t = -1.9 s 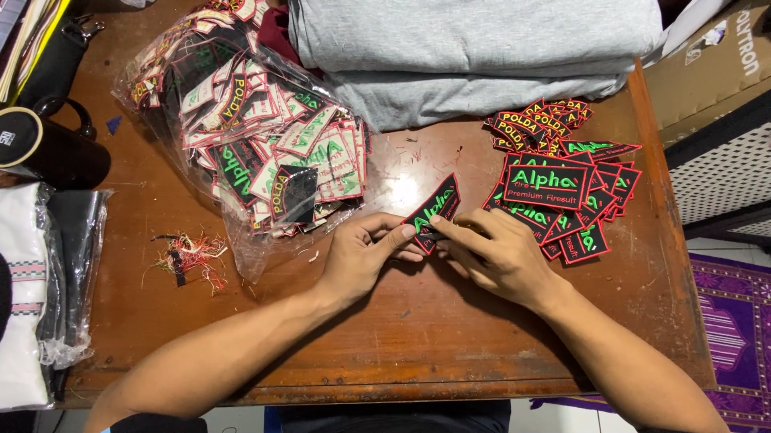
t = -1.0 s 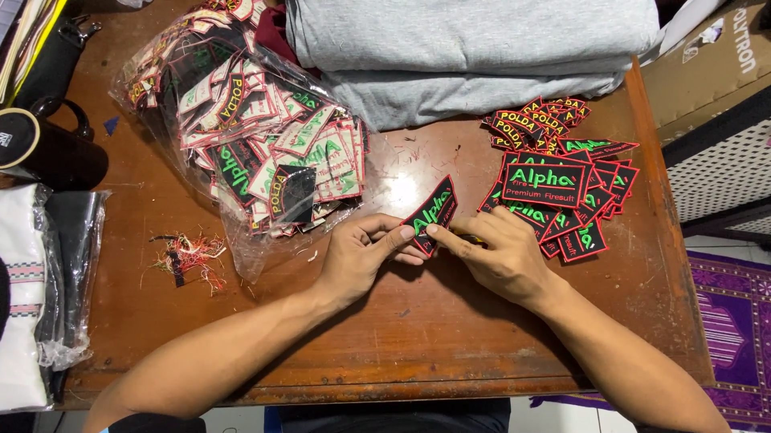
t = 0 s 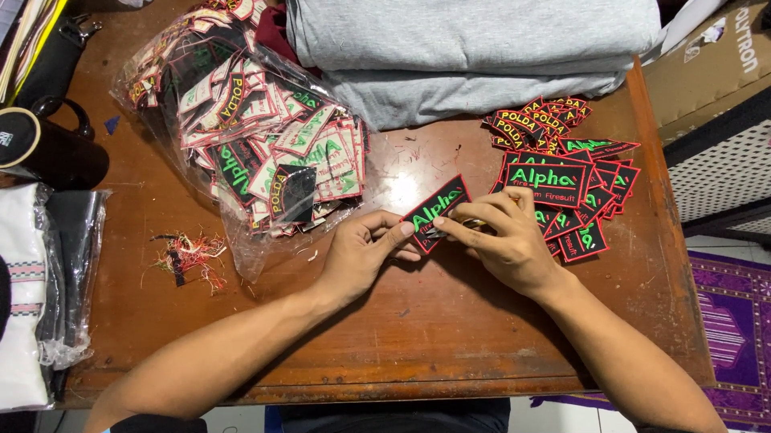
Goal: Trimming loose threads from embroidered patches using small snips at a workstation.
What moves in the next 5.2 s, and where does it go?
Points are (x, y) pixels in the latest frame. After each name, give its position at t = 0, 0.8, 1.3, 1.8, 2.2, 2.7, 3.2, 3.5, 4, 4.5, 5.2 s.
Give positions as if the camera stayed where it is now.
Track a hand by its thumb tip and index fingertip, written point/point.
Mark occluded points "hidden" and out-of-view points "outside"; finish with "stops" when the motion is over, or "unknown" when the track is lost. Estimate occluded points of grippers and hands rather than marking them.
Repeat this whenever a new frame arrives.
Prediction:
small yellow-handled thread snips: (455, 229) (454, 235) (452, 236) (454, 237) (457, 229) (457, 231) (453, 233) (453, 236) (476, 224) (495, 214) (509, 213)
left hand: (411, 226)/(415, 230) (411, 227)/(417, 235) (411, 226)/(415, 236) (412, 227)/(416, 237) (410, 222)/(414, 231) (407, 220)/(413, 229) (409, 224)/(413, 232) (408, 224)/(412, 232) (408, 225)/(414, 230) (391, 211)/(413, 236) (406, 226)/(413, 227)
right hand: (453, 236)/(440, 223) (445, 244)/(433, 235) (443, 245)/(431, 237) (444, 246)/(431, 239) (459, 246)/(443, 228) (448, 240)/(436, 229) (442, 241)/(431, 232) (443, 247)/(429, 236) (499, 200)/(472, 176) (458, 220)/(464, 225) (483, 204)/(478, 190)

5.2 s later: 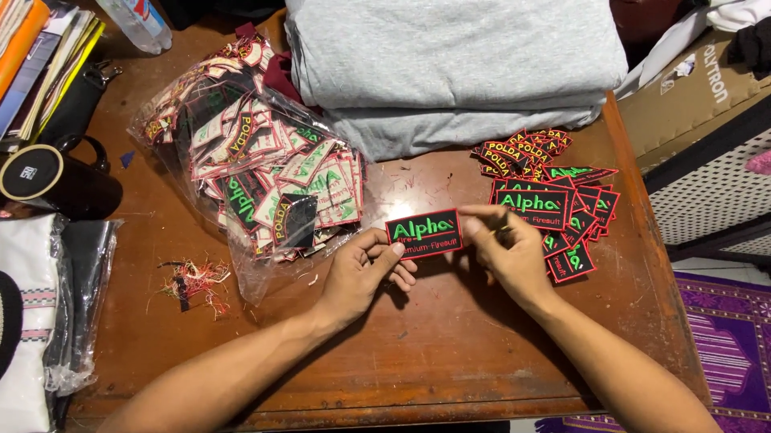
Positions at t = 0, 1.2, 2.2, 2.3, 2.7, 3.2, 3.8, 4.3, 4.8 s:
black Alpha patch with red border: (424, 235) (410, 250) (407, 237) (410, 229) (418, 229) (419, 234) (407, 251) (400, 236) (402, 238)
small yellow-handled thread snips: (496, 235) (441, 244) (441, 255) (441, 251) (441, 247) (453, 244) (467, 240) (449, 252) (443, 252)
left hand: (400, 247)/(407, 249) (402, 252)/(411, 236) (390, 241)/(400, 227) (392, 250)/(399, 226) (393, 243)/(400, 229) (392, 242)/(398, 228) (411, 254)/(421, 253) (396, 240)/(411, 236) (401, 245)/(414, 236)
right hand: (472, 226)/(466, 213) (441, 251)/(433, 229) (430, 269)/(413, 253) (434, 263)/(417, 244) (436, 260)/(419, 241) (464, 239)/(445, 211) (444, 244)/(442, 244) (436, 256)/(428, 233) (437, 258)/(424, 237)

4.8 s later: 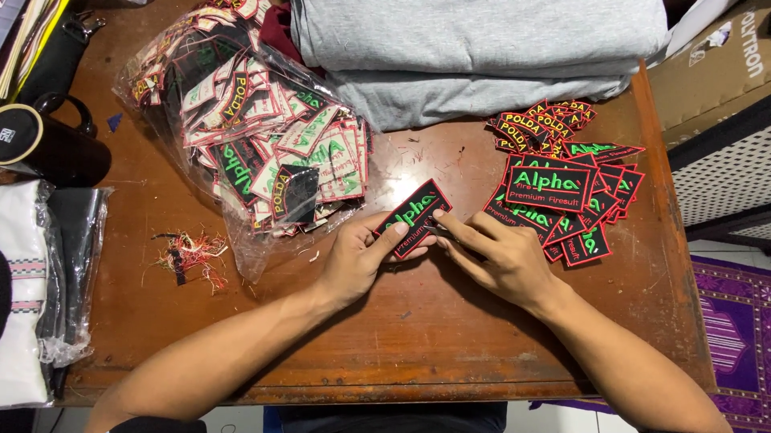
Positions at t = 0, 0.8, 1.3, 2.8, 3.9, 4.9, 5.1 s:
left hand: (410, 227)/(424, 217) (417, 234)/(422, 214) (416, 235)/(422, 219) (415, 233)/(421, 222) (422, 237)/(429, 226) (408, 221)/(420, 225) (406, 227)/(417, 229)

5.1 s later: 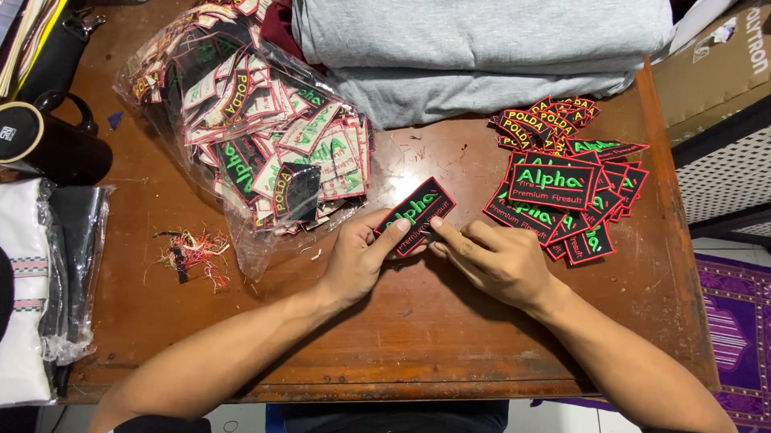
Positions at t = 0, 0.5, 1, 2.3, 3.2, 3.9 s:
small yellow-handled thread snips: (443, 238) (443, 236) (451, 224) (442, 228) (439, 233) (436, 235)
right hand: (442, 244)/(432, 225) (444, 242)/(433, 220) (450, 235)/(445, 214) (448, 233)/(438, 218) (445, 237)/(432, 222) (440, 239)/(428, 221)

